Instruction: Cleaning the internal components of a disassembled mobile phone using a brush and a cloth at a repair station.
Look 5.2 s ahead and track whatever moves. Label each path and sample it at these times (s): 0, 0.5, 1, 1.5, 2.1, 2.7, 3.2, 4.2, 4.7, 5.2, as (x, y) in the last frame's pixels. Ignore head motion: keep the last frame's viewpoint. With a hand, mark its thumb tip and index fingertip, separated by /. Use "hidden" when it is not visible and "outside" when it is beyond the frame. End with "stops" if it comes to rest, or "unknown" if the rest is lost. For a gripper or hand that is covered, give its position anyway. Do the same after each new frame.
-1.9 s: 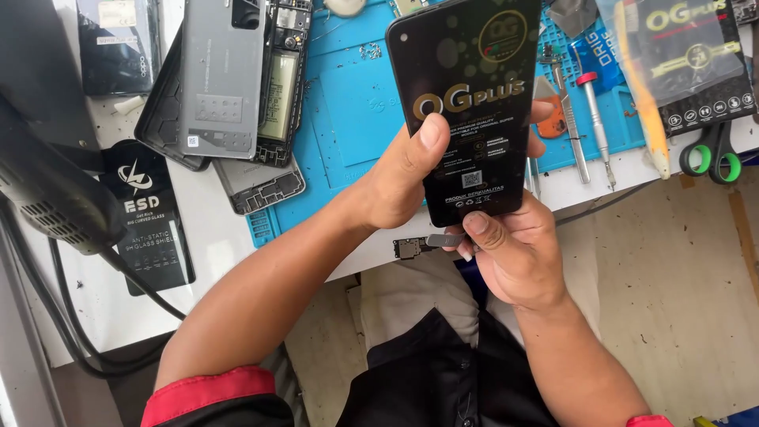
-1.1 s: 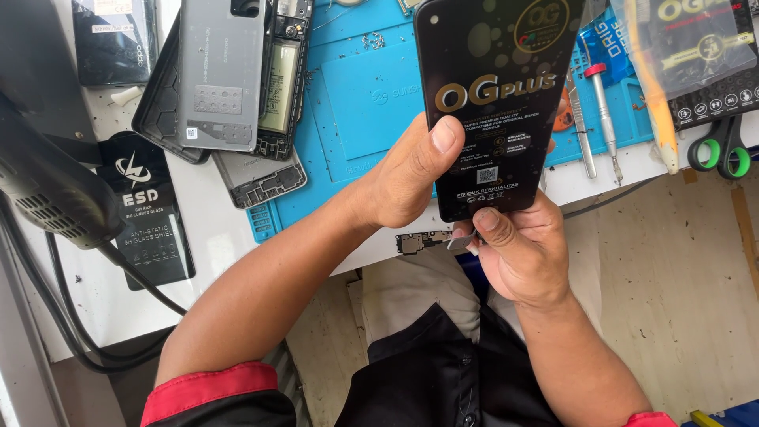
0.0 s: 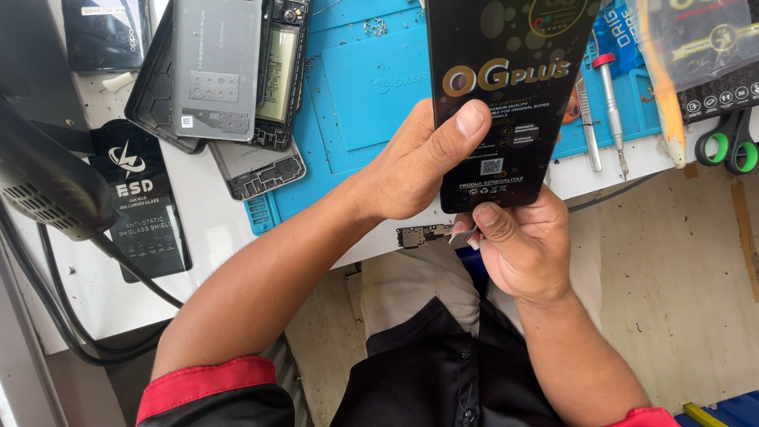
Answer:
opened Oppo smartphone: (502, 89) (504, 92) (504, 91) (504, 92) (507, 93) (492, 85) (507, 58) (457, 58) (474, 53) (462, 53)
gray charging cable with strap: (464, 235) (462, 235) (463, 236) (464, 235) (466, 237) (466, 231) (525, 184) (520, 217) stops
left hand: (472, 74)/(503, 68) (475, 78)/(501, 69) (475, 77)/(498, 74) (474, 77)/(493, 77) (472, 76)/(489, 84) (482, 87)/(503, 101) (524, 140)/(520, 73) (493, 142)/(503, 20) (506, 130)/(523, 13) (498, 113)/(520, 15)
right hand: (478, 203)/(480, 198) (477, 204)/(484, 189) (478, 203)/(487, 187) (479, 205)/(487, 191) (480, 204)/(487, 190) (484, 202)/(491, 192) (540, 167)/(531, 134) (495, 200)/(497, 189) (503, 200)/(493, 197) (504, 199)/(491, 190)

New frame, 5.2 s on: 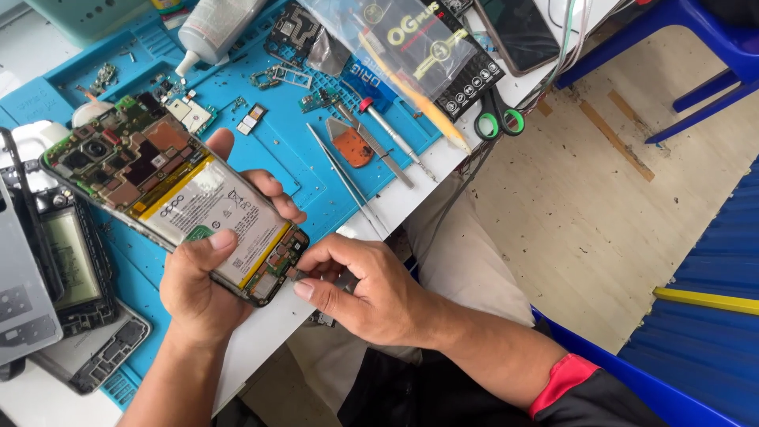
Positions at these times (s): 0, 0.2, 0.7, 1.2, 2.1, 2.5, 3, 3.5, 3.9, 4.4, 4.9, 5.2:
opened Oppo smartphone: (180, 198) (181, 203) (163, 216) (158, 203) (164, 204) (175, 212) (163, 214) (163, 219) (159, 218) (183, 215) (234, 225) (253, 229)
small black phone speaker module: (320, 318) (326, 326) (339, 348) (352, 368) (405, 127) stops
gray charging cable with strap: (338, 280) (338, 269) (304, 292) (312, 282) (314, 285) (312, 297) (327, 284) (333, 276) (326, 268) (404, 335) (356, 365) (356, 365)
left hand: (234, 233)/(234, 133) (221, 236)/(217, 145) (204, 239)/(235, 196) (204, 235)/(189, 134) (206, 237)/(198, 135) (199, 241)/(214, 142) (181, 240)/(205, 144) (179, 236)/(195, 144) (174, 233)/(175, 149) (197, 241)/(220, 145) (244, 269)/(281, 167) (263, 275)/(304, 180)
right hand: (304, 283)/(304, 271) (302, 289)/(296, 272) (310, 350)/(305, 333) (339, 379)/(328, 355) (431, 148)/(423, 123) (357, 237)/(351, 227) (289, 295)/(295, 268) (289, 280)/(297, 260) (285, 271)/(294, 258) (324, 401)/(323, 391) (365, 291)/(361, 280) (329, 219)/(339, 239)

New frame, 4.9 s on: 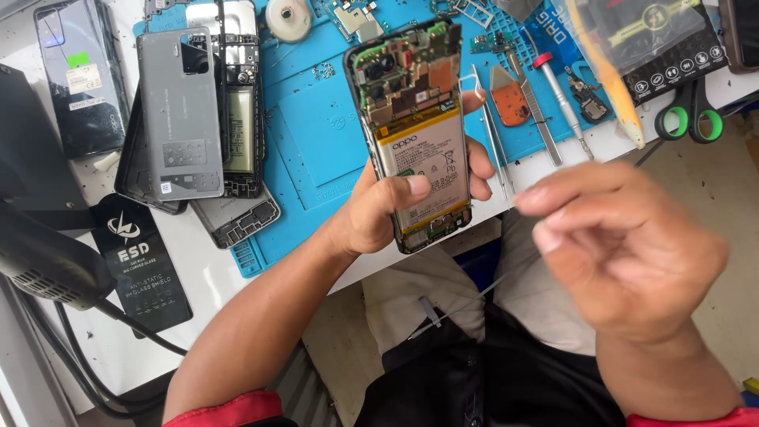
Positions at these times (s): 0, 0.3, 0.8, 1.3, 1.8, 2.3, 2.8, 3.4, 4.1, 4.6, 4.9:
opened Oppo smartphone: (415, 136) (431, 146) (441, 156) (429, 138) (404, 127) (404, 126) (402, 122) (401, 123) (404, 128) (416, 127) (406, 120)
left hand: (424, 179)/(471, 93) (438, 191)/(488, 113) (445, 198)/(486, 161) (437, 181)/(490, 116) (417, 164)/(460, 89) (422, 157)/(453, 89) (414, 152)/(451, 88) (401, 160)/(464, 86) (407, 168)/(457, 152) (409, 176)/(450, 145) (411, 160)/(474, 85)
right hand: (531, 242)/(533, 229) (528, 155)/(538, 178) (516, 141)/(526, 167) (529, 153)/(539, 164) (468, 199)/(474, 196) (470, 196)/(471, 197) (476, 198)/(473, 196) (487, 218)/(486, 202) (496, 222)/(495, 209) (498, 235)/(497, 218) (503, 211)/(501, 195)

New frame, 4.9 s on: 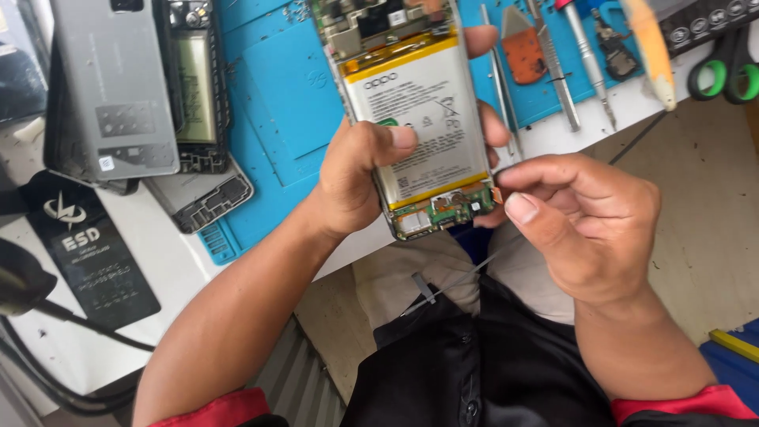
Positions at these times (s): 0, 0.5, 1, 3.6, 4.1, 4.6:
opened Oppo smartphone: (406, 83) (380, 75) (370, 73) (350, 51) (356, 49) (333, 49)
yellow toothbrush: (651, 45) (640, 36) (700, 47) hidden hidden hidden
left hand: (414, 139)/(491, 36) (398, 121)/(452, 21) (389, 118)/(444, 13) (372, 94)/outside (374, 94)/outside (356, 89)/outside
right hand: (519, 196)/(516, 176) (648, 67)/(672, 46) (732, 78)/(721, 47) unknown

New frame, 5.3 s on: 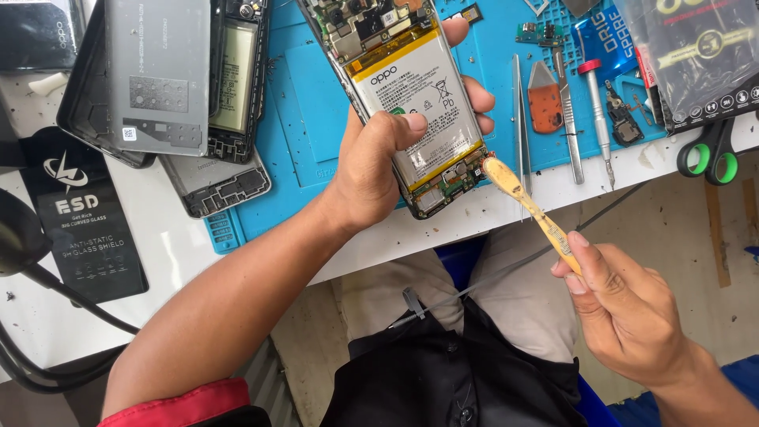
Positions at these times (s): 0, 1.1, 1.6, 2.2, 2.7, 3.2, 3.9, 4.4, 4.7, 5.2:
opened Oppo smartphone: (400, 77) (413, 87) (419, 80) (435, 78) (456, 71) (409, 81) (417, 91) (409, 81) (419, 88) (414, 83)
yellow toothbrush: (548, 228) (602, 262) (613, 263) (650, 214) (663, 197) (583, 249) (519, 240) (534, 269) (523, 250) (511, 241)
left hand: (418, 125)/(455, 32) (413, 144)/(499, 46) (404, 137)/(508, 55) (447, 137)/(496, 50) (467, 130)/(512, 53) (427, 126)/(476, 42) (427, 136)/(477, 44) (418, 134)/(491, 39) (427, 140)/(497, 43) (428, 137)/(492, 41)
right hand: (577, 277)/(579, 242) (607, 330)/(631, 273) (621, 336)/(635, 272) (742, 248)/(741, 243) (653, 211)/(649, 212) (578, 279)/(598, 245) (529, 270)/(538, 240) (542, 299)/(560, 275) (532, 290)/(551, 260) (526, 278)/(538, 248)

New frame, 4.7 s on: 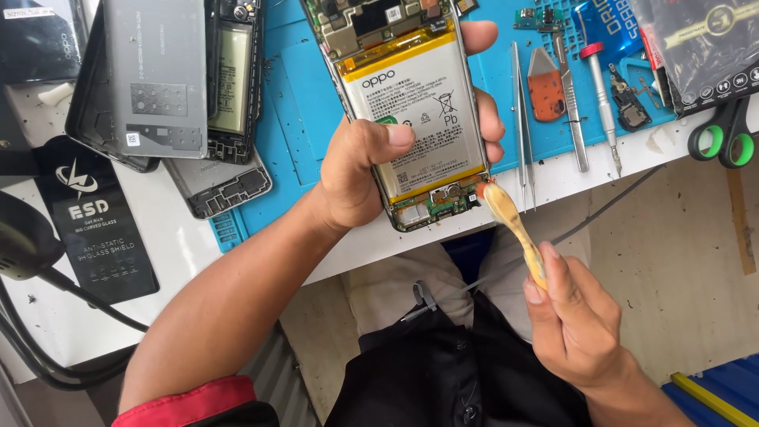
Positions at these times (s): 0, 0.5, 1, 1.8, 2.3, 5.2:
opened Oppo smartphone: (402, 81) (398, 76) (403, 74) (380, 60) (378, 52) (380, 53)
yellow toothbrush: (524, 243) (511, 234) (509, 218) (544, 267) (548, 269) hidden
left hand: (410, 135)/(483, 31) (412, 131)/(478, 29) (410, 131)/(475, 29) (386, 116)/(466, 10) (376, 107)/(466, 6) (398, 101)/(449, 12)
right hand: (534, 284)/(552, 253) (527, 272)/(538, 241) (523, 263)/(533, 230) (543, 304)/(561, 271) (542, 309)/(563, 272) unknown

